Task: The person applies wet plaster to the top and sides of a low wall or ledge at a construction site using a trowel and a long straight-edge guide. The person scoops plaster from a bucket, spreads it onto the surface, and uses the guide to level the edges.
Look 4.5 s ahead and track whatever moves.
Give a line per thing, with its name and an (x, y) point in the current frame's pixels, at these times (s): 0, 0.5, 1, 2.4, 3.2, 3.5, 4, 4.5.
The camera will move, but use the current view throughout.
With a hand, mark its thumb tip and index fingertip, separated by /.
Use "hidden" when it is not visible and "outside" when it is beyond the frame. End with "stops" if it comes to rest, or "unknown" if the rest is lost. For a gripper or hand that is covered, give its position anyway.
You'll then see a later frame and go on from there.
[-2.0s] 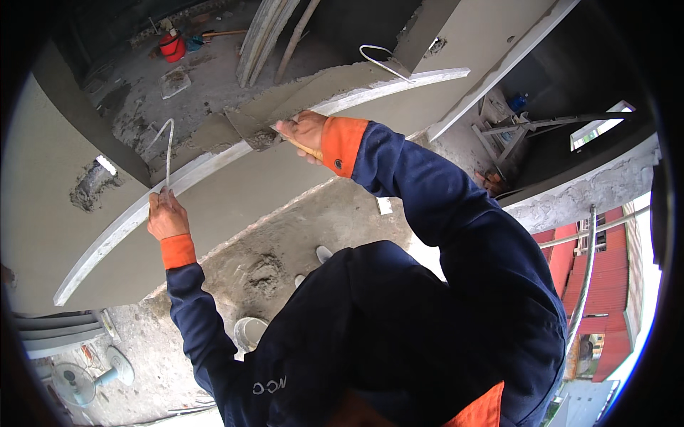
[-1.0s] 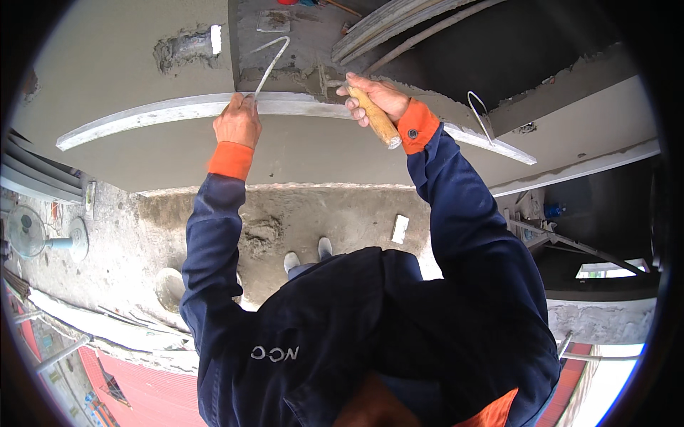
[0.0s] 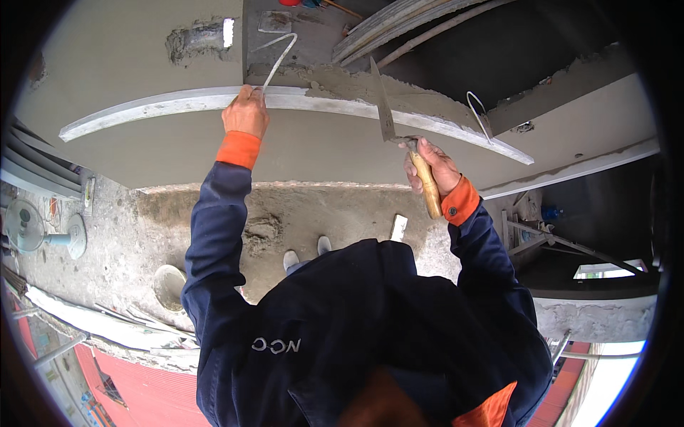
pointed steel trowel with wooden handle: (389, 128) (392, 139) (328, 226) (282, 235) (358, 171) (361, 80) (356, 75) (287, 76)
left hand: (262, 98)/(261, 94) (260, 106)/(261, 104) (224, 297)/(210, 291) (288, 322)/(280, 321) (258, 111)/(253, 106) (259, 103)/(252, 101) (264, 103)/(256, 101) (262, 101)/(257, 95)
right hand: (421, 141)/(401, 152) (413, 157)/(391, 167) (337, 227)/(343, 230) (283, 238)/(289, 233) (396, 179)/(393, 187) (386, 103)/(386, 95) (361, 96)/(366, 83) (294, 80)/(296, 91)

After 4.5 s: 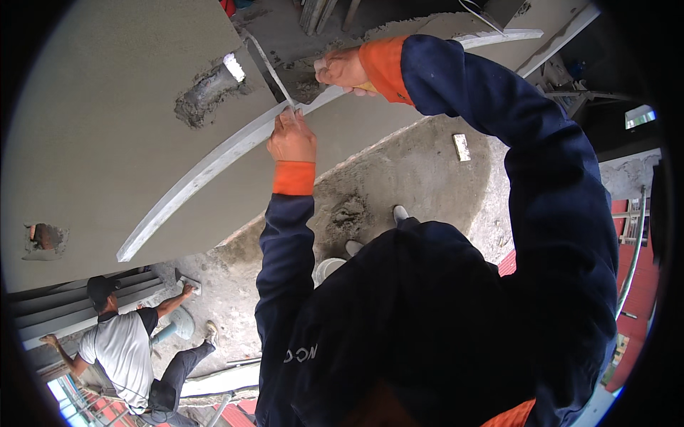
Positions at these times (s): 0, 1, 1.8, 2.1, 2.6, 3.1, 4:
pointed steel trowel with wooden handle: (310, 77) (340, 75) (347, 65) (362, 61) (384, 60) (444, 39) (436, 9)
left hand: (300, 112)/(292, 109) (303, 108)/(296, 110) (300, 110)/(292, 110) (304, 105)/(295, 107) (306, 107)/(297, 105) (303, 109)/(296, 109) (290, 126)/(287, 122)
right hand: (320, 77)/(327, 85) (356, 74)/(360, 81) (357, 67)/(360, 65) (384, 65)/(382, 65) (413, 70)/(401, 65) (458, 48)/(455, 43) outside

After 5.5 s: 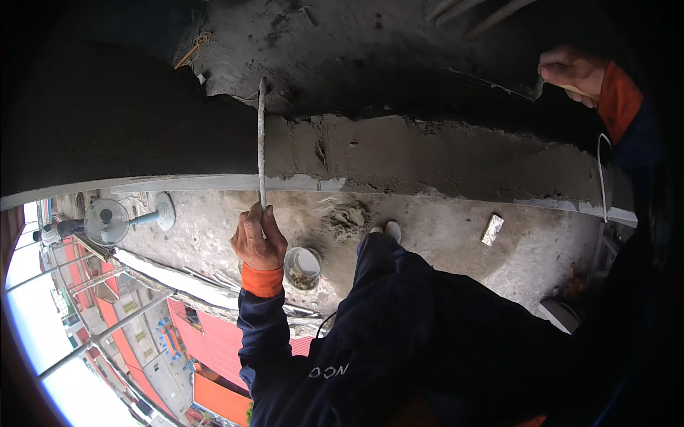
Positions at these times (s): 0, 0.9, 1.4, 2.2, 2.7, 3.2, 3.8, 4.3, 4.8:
pointed steel trowel with wooden handle: (529, 94) (548, 105) (594, 95) (622, 159) (583, 150) (537, 124) (516, 249) (426, 234) (387, 220)
left hand: (265, 208)/(259, 204) (262, 230)/(256, 228) (269, 217)/(258, 207) (395, 233)/(393, 227) (357, 256)/(350, 250) (361, 252)/(352, 248) (371, 273)/(365, 271) (377, 310)/(368, 307) (390, 310)/(379, 307)
right hand: (541, 71)/(555, 87) (548, 80)/(562, 85) (618, 94)/(616, 105) (640, 165)/(638, 155) (593, 136)/(597, 135) (566, 113)/(558, 98) (574, 264)/(584, 234) (436, 247)/(443, 235) (389, 231)/(397, 225)

